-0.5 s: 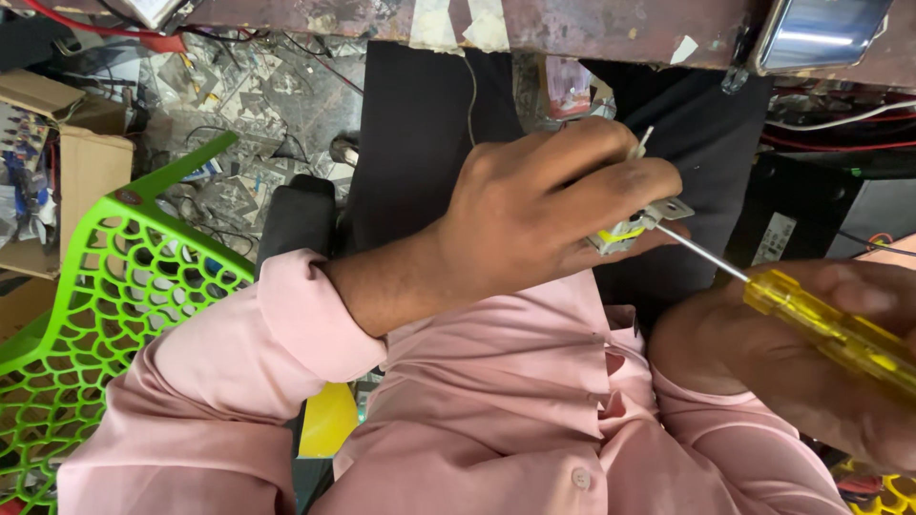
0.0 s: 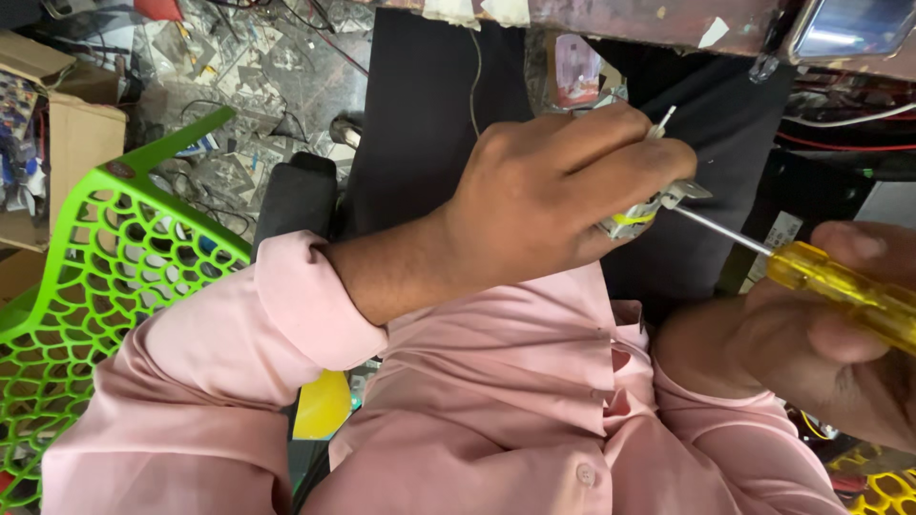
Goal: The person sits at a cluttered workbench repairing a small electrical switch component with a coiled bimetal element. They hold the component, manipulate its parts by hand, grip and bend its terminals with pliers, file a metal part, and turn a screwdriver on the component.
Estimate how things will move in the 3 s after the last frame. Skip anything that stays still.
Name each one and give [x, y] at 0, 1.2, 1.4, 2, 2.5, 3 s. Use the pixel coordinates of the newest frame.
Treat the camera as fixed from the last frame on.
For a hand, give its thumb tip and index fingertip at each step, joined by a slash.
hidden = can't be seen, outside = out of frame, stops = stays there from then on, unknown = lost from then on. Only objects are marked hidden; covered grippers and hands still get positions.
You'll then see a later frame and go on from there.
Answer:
small metal switch component with yellow band: [647, 209] [648, 209] [642, 208] [625, 201] [624, 201] [616, 197]
yellow-handled screwdriver: [809, 270] [826, 282] [829, 284] [783, 278] [755, 275] [734, 241]
left hand: [637, 200]/[678, 164] [647, 179]/[676, 155] [641, 186]/[670, 156] [612, 189]/[650, 154] [613, 197]/[665, 153] [612, 200]/[635, 163]

